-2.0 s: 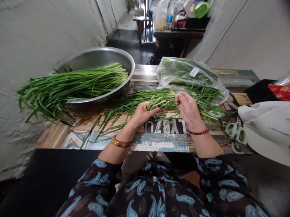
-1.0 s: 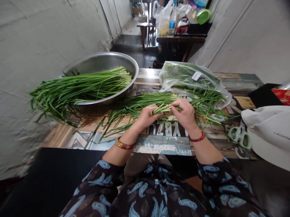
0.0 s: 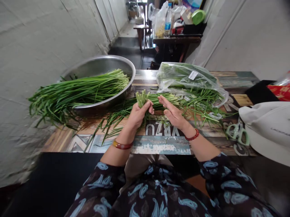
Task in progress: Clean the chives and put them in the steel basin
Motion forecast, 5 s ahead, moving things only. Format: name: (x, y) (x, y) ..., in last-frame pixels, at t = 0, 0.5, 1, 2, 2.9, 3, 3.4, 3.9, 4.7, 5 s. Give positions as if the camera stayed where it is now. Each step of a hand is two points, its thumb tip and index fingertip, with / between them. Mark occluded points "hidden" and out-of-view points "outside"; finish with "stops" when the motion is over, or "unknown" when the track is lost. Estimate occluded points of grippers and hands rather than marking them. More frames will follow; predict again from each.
bunch of green chives: (142, 101) (126, 97) (142, 105) (104, 123) (49, 86) (68, 64) (97, 75) (109, 78) hidden hidden
left hand: (152, 102)/(152, 107) (136, 91)/(138, 96) (151, 94)/(149, 100) (78, 96)/(88, 109) (85, 88)/(95, 97) (91, 77)/(94, 85) (102, 75)/(95, 68) (116, 80)/(113, 70) (151, 107)/(155, 107) (155, 101)/(158, 101)
right hand: (163, 112)/(159, 96) (150, 123)/(146, 113) (137, 124)/(138, 101) (158, 113)/(157, 108) (145, 125)/(147, 131) (148, 123)/(148, 128) (146, 125)/(146, 129) (144, 126)/(145, 128) (175, 99)/(174, 103) (173, 104)/(173, 106)

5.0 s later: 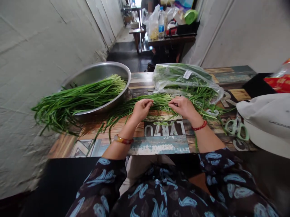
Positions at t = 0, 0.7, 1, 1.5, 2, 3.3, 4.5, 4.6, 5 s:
small bunch of green chives: (159, 104) (156, 107) (157, 108) (160, 110) (160, 110) (160, 108) (159, 109) (152, 104) (138, 96)
left hand: (152, 103)/(155, 104) (145, 99)/(147, 100) (149, 102)/(152, 103) (158, 110)/(159, 114) (157, 110)/(156, 115) (156, 110)/(156, 114) (155, 108)/(155, 112) (150, 105)/(151, 108) (142, 99)/(143, 101)
right hand: (170, 105)/(169, 107) (169, 104)/(170, 104) (168, 106)/(168, 106) (162, 109)/(163, 108) (162, 108)/(163, 108) (169, 101)/(168, 104) (163, 109)/(164, 111) (162, 113)/(164, 117) (174, 98)/(171, 99)

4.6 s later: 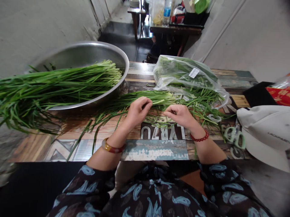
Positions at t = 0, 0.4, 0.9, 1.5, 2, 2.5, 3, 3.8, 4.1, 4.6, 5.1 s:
small bunch of green chives: (153, 104) (137, 92) (148, 101) (154, 105) (158, 109) (159, 108) (161, 107) (159, 109) (160, 111) (161, 112) (138, 91)
left hand: (151, 104)/(151, 108) (141, 96)/(142, 98) (147, 103)/(149, 106) (157, 107)/(157, 108) (158, 111)/(155, 116) (159, 111)/(156, 116) (159, 111)/(157, 115) (156, 110)/(154, 113) (157, 111)/(154, 115) (158, 113)/(154, 117) (141, 95)/(141, 101)
right hand: (163, 114)/(165, 118) (178, 99)/(174, 99) (173, 101)/(172, 101) (167, 108)/(165, 110) (163, 110)/(164, 111) (167, 103)/(166, 106) (171, 106)/(170, 106) (176, 104)/(176, 109) (163, 110)/(164, 112) (173, 100)/(171, 105) (178, 98)/(175, 99)

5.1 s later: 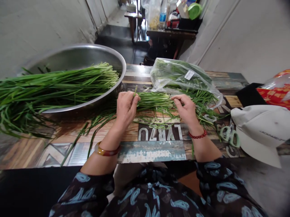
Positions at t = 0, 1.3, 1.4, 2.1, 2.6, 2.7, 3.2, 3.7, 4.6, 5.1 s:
small bunch of green chives: (135, 93) (133, 95) (126, 94) (148, 105) (153, 110) (154, 110) (156, 110) (146, 104) (153, 110) (154, 111)
single chive stalk: hidden (162, 104) (160, 106) (158, 110) hidden hidden hidden hidden hidden hidden
left hand: (138, 96)/(139, 103) (138, 96)/(139, 100) (132, 93)/(133, 98) (152, 107)/(151, 112) (155, 112)/(152, 117) (156, 112)/(152, 118) (154, 113)/(150, 117) (150, 106)/(150, 111) (156, 114)/(152, 118) (157, 114)/(152, 118)
right hand: (175, 100)/(171, 100) (174, 100)/(172, 106) (172, 102)/(171, 108) (166, 106)/(165, 108) (165, 107)/(162, 109) (162, 109)/(161, 111) (171, 101)/(169, 105) (166, 105)/(166, 110) (161, 109)/(160, 109) (159, 114)/(160, 106)

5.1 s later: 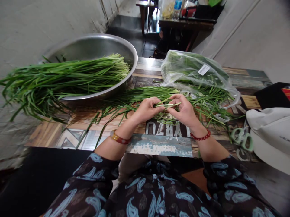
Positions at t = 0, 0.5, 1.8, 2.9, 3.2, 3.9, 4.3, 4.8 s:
small bunch of green chives: (163, 105) (145, 86) (148, 88) (159, 100) (165, 103) (156, 98) (165, 106) (164, 109)
left hand: (166, 108)/(160, 112) (149, 90)/(149, 95) (154, 93)/(154, 97) (165, 104)/(163, 109) (165, 109)/(165, 111) (165, 102)/(164, 107) (168, 111)/(161, 117) (159, 112)/(160, 112)
right hand: (167, 109)/(169, 100) (177, 99)/(177, 100) (181, 103)/(177, 106) (178, 97)/(176, 96) (175, 99)/(173, 98) (178, 105)/(176, 107) (173, 101)/(171, 100) (169, 107)/(168, 106)

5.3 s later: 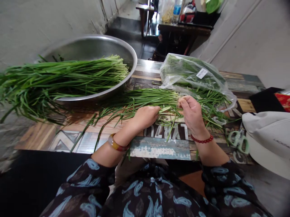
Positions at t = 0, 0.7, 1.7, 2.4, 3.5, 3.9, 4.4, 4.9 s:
small bunch of green chives: (163, 110) (163, 110) (151, 96) (148, 96) (161, 106) (151, 96) (148, 95) (144, 93)
left hand: (157, 114)/(157, 114) (157, 114)/(158, 113) (154, 99)/(151, 107) (155, 99)/(152, 102) (162, 108)/(154, 113) (155, 99)/(150, 105) (156, 97)/(153, 101) (154, 94)/(153, 99)
right hand: (181, 100)/(178, 105) (176, 104)/(174, 108) (186, 96)/(183, 98) (175, 101)/(175, 100) (177, 101)/(175, 107) (183, 97)/(181, 100) (179, 100)/(178, 102) (194, 93)/(190, 97)

